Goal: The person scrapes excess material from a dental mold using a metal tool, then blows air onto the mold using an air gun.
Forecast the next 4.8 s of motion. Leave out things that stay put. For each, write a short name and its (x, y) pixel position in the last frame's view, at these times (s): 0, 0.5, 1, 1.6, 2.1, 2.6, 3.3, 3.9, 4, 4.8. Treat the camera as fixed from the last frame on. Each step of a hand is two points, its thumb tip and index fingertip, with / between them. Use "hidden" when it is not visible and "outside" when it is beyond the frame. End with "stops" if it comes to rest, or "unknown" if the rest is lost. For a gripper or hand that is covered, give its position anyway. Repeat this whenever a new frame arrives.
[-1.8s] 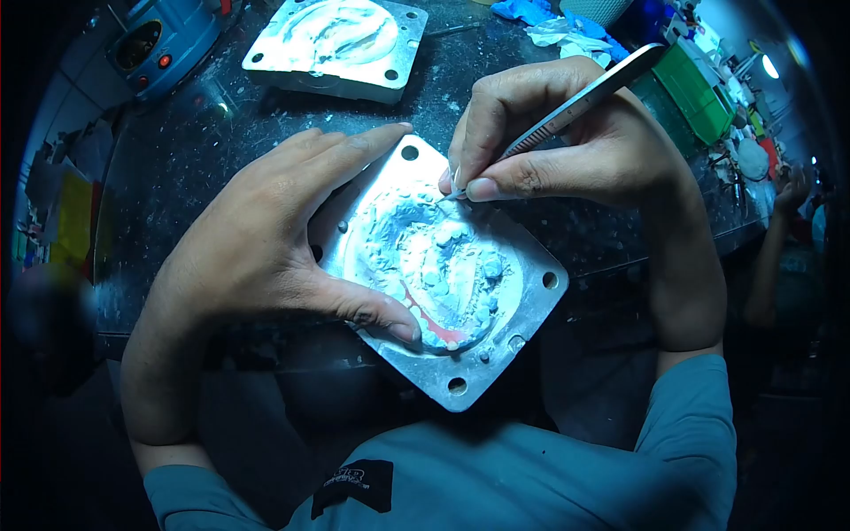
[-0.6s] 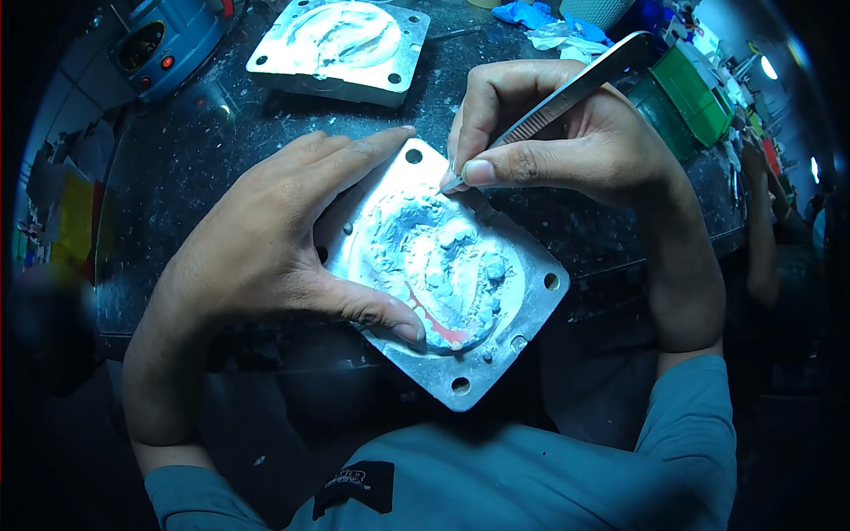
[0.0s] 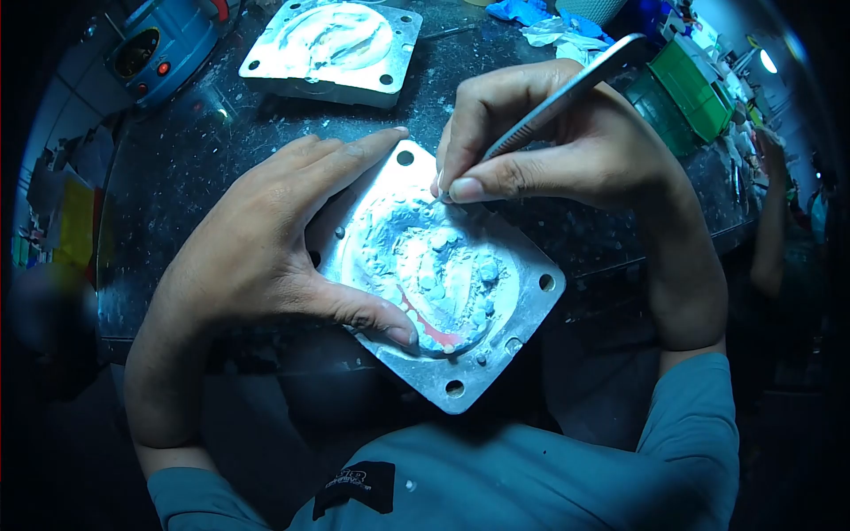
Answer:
metal dental flask with blue and pink mold: (434, 275) (428, 277) (417, 268) (417, 267) (416, 267) (405, 244) (446, 277) (378, 239) (375, 228) (211, 427)
metal scalpel: (547, 112) (562, 100) (542, 100) (533, 103) (554, 57) (577, 148) (591, 208) (591, 208) (591, 208) hidden
left hand: (373, 348)/(389, 136) (361, 333)/(390, 132) (362, 230)/(359, 117) (367, 204)/(372, 139) (366, 192)/(363, 137) (374, 161)/(355, 149) (451, 366)/(460, 167) (327, 186)/(323, 201) (339, 164)/(340, 180) (145, 404)/(165, 375)
right hand: (468, 206)/(460, 178) (486, 178)/(484, 157) (467, 159)/(454, 135) (481, 80)/(459, 118) outside/(481, 7) (576, 166)/(599, 176) (682, 281)/(680, 272) (666, 276)/(671, 269) (672, 270)/(676, 265) (675, 434)/(664, 381)

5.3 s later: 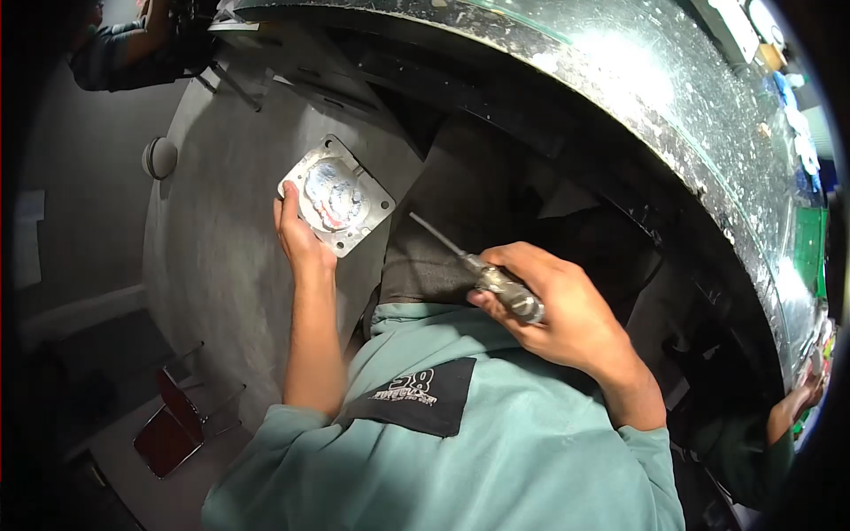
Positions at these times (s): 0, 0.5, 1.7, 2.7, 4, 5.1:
metal dental flask with blue and pink mold: (336, 195) (367, 182) (373, 189) (382, 184) (396, 176) (404, 175)
metal air gun with long nozzle: (486, 275) (452, 266) (432, 253) (459, 197) (469, 219) (477, 232)
left hand: (286, 181)/(299, 176) (319, 163)/(335, 159) (324, 172)/(340, 167) (329, 163)/(340, 153) (351, 147)/(358, 140) (359, 140)/(364, 130)
right hand: (474, 303)/(486, 266) (441, 292)/(456, 262) (426, 279)/(453, 259) (443, 230)/(470, 206) (450, 251)/(481, 235) (459, 257)/(481, 234)

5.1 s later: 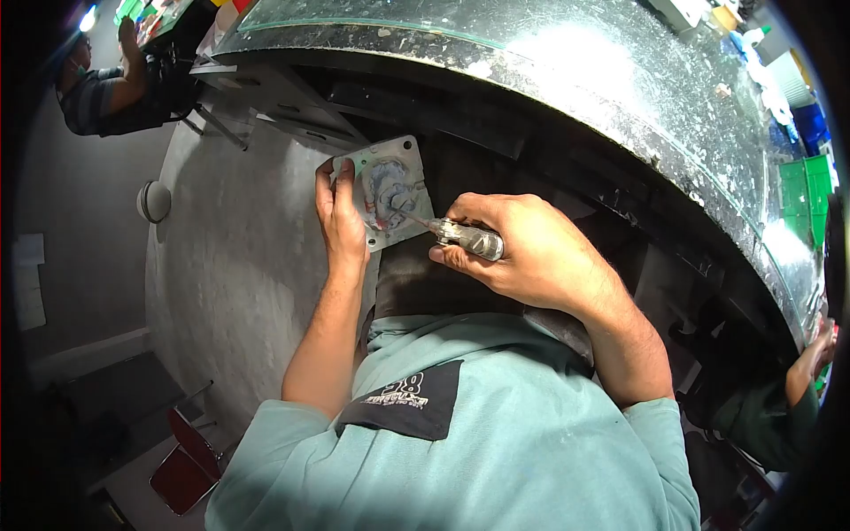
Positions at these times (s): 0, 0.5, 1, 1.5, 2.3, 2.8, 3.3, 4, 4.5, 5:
metal dental flask with blue and pink mold: (386, 194) (390, 191) (386, 231) (417, 252) (497, 280) (487, 275) (493, 288) (487, 273) stops
metal air gun with long nozzle: (454, 232) (470, 233) (611, 285) (651, 286) (628, 258) (666, 285) (653, 364) (566, 361) (563, 346) (562, 349)
left hand: (343, 164)/(346, 156) (348, 170)/(357, 156) (315, 185)/(349, 166) (354, 182)/(392, 180) (469, 235)/(491, 238) (457, 238)/(488, 230) (450, 252)/(474, 264) (474, 270)/(483, 207) stops
right hand: (440, 256)/(459, 234) (453, 256)/(475, 238) (605, 338)/(602, 272) (667, 344)/(639, 277) (634, 310)/(625, 255) (661, 356)/(648, 275) (633, 448)/(646, 354) (551, 396)/(566, 359) (553, 378)/(566, 347) (555, 378)/(570, 350)

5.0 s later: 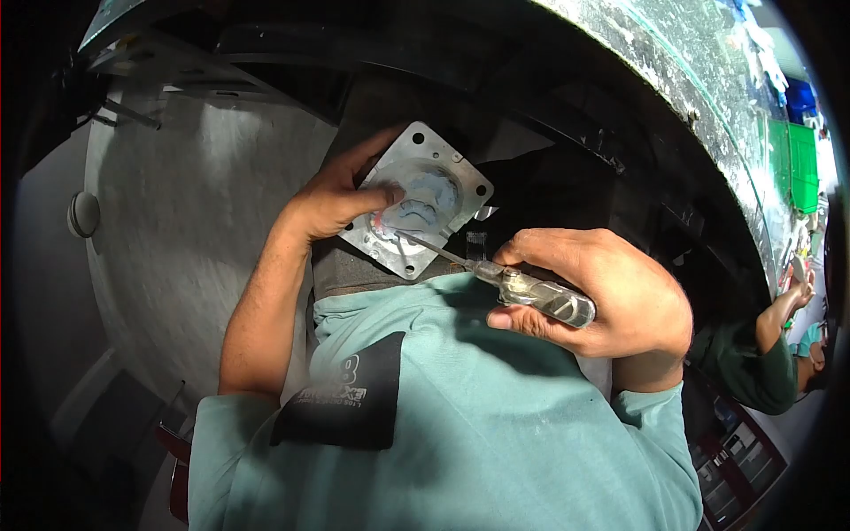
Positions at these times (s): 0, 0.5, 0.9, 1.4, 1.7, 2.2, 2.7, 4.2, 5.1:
metal air gun with long nozzle: (510, 281) (542, 292) (571, 252) (533, 249) (533, 235) (593, 238) (575, 269) (494, 262) (506, 259)
left hand: (399, 200)/(402, 129) (402, 195)/(403, 127) (409, 167)/(404, 127) (402, 155)/(405, 129) (403, 156)/(405, 128) (401, 190)/(400, 126) (405, 172)/(404, 127) (400, 155)/(404, 127) (407, 162)/(406, 129)
right hand: (507, 318)/(521, 282) (542, 326)/(546, 289) (563, 292)/(568, 252) (523, 292)/(526, 245) (526, 274)/(522, 225) (584, 283)/(585, 240) (563, 307)/(574, 269) (482, 303)/(506, 263) (496, 302)/(516, 263)

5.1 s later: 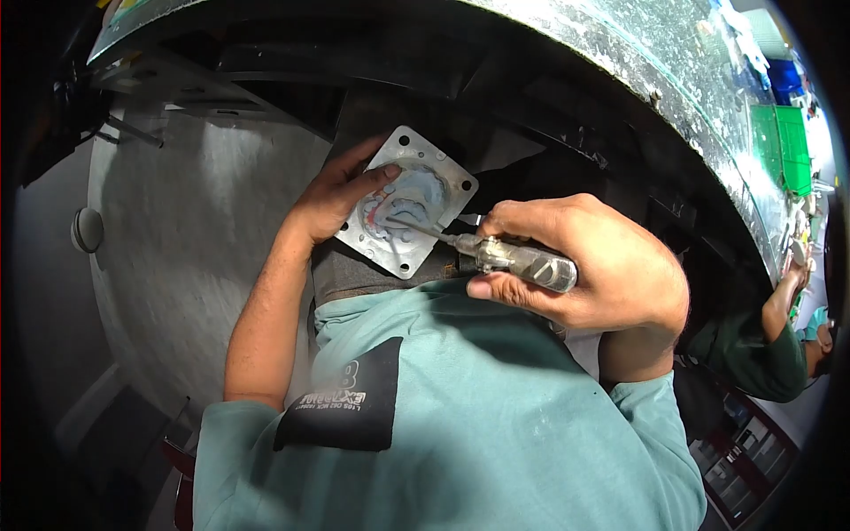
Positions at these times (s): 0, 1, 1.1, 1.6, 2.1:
metal air gun with long nozzle: (490, 251) (546, 231) (557, 241) (552, 219) (529, 295)
left hand: (398, 169)/(398, 140) (403, 186)/(397, 138) (402, 186)/(398, 139) (391, 160)/(394, 142) (398, 161)/(401, 139)
right hand: (482, 292)/(501, 256) (544, 269)/(541, 230) (558, 278)/(554, 242) (550, 256)/(549, 221) (531, 327)/(526, 290)

